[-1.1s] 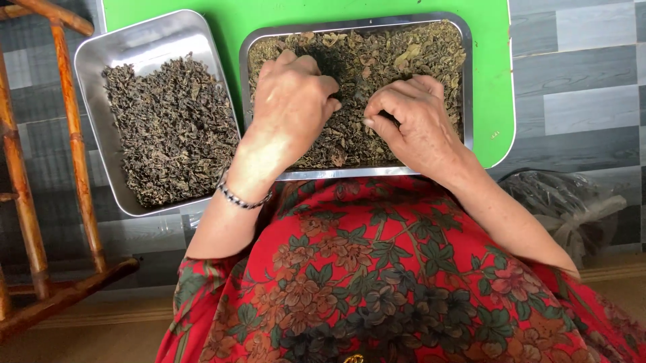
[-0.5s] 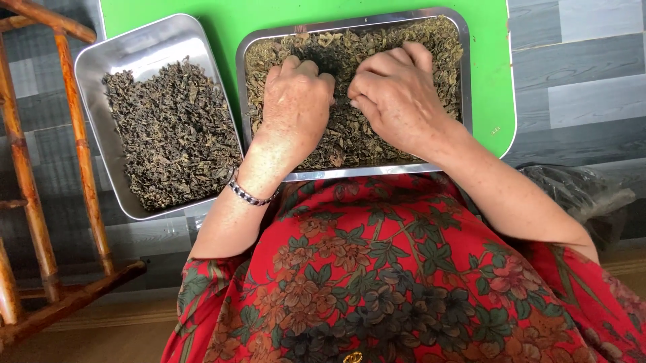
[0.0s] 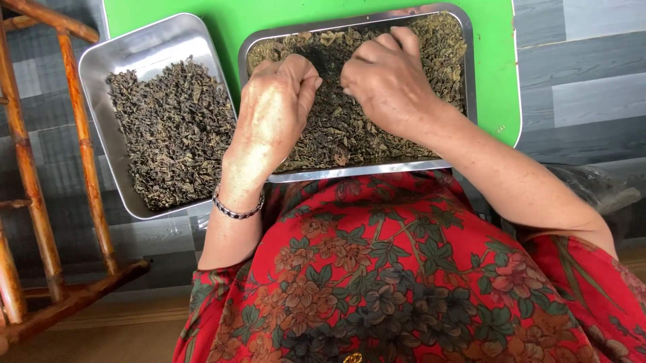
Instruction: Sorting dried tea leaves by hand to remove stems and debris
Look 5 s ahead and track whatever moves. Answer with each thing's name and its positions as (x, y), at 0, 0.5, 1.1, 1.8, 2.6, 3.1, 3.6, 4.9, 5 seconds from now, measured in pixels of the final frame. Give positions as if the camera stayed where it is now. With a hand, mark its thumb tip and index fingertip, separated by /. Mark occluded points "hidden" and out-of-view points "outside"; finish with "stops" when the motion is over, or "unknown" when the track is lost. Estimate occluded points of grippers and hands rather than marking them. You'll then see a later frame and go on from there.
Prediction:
small dried tea leaf piece: hidden hidden (344, 91) (240, 99) hidden hidden hidden hidden hidden
left hand: (314, 76)/(307, 89) (310, 77)/(318, 66) (335, 93)/(345, 77) (230, 102)/(229, 86) (160, 143)/(149, 128) (264, 115)/(262, 104) (298, 110)/(301, 97) (373, 112)/(374, 113) (373, 109)/(373, 109)
right hand: (348, 86)/(352, 89) (347, 91)/(343, 91) (355, 94)/(347, 97) (358, 76)/(351, 76) (298, 100)/(282, 98) (361, 132)/(361, 110) (376, 110)/(384, 99) (409, 93)/(411, 90) (411, 93)/(414, 91)

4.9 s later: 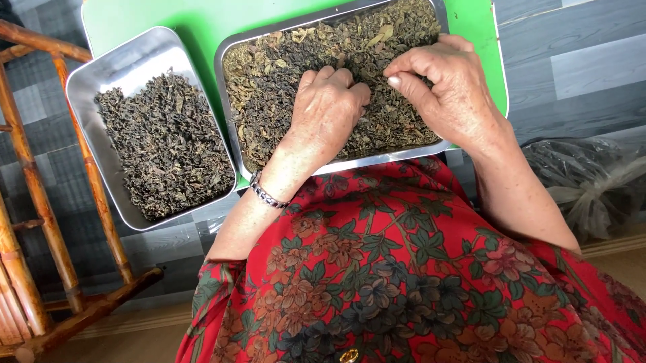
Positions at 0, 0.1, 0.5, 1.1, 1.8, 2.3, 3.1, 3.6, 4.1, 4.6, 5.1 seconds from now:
small dried tea leaf piece: hidden hidden (343, 93) (240, 104) hidden hidden hidden hidden hidden hidden hidden
left hand: (357, 101)/(358, 103) (356, 99)/(357, 98) (338, 96)/(337, 92) (234, 113)/(235, 112) (188, 132)/(176, 129) (337, 89)/(334, 89) (263, 112)/(265, 111) (147, 139)/(150, 137) (153, 131)/(138, 126) (353, 87)/(356, 96) (358, 100)/(355, 99)
right hand: (388, 78)/(389, 75) (389, 79)/(392, 77) (379, 114)/(376, 110) (380, 93)/(384, 85) (384, 74)/(382, 71) (405, 69)/(402, 61) (293, 76)/(288, 74) (155, 119)/(177, 118) (363, 58)/(364, 56) (427, 68)/(430, 57) (425, 76)/(428, 65)

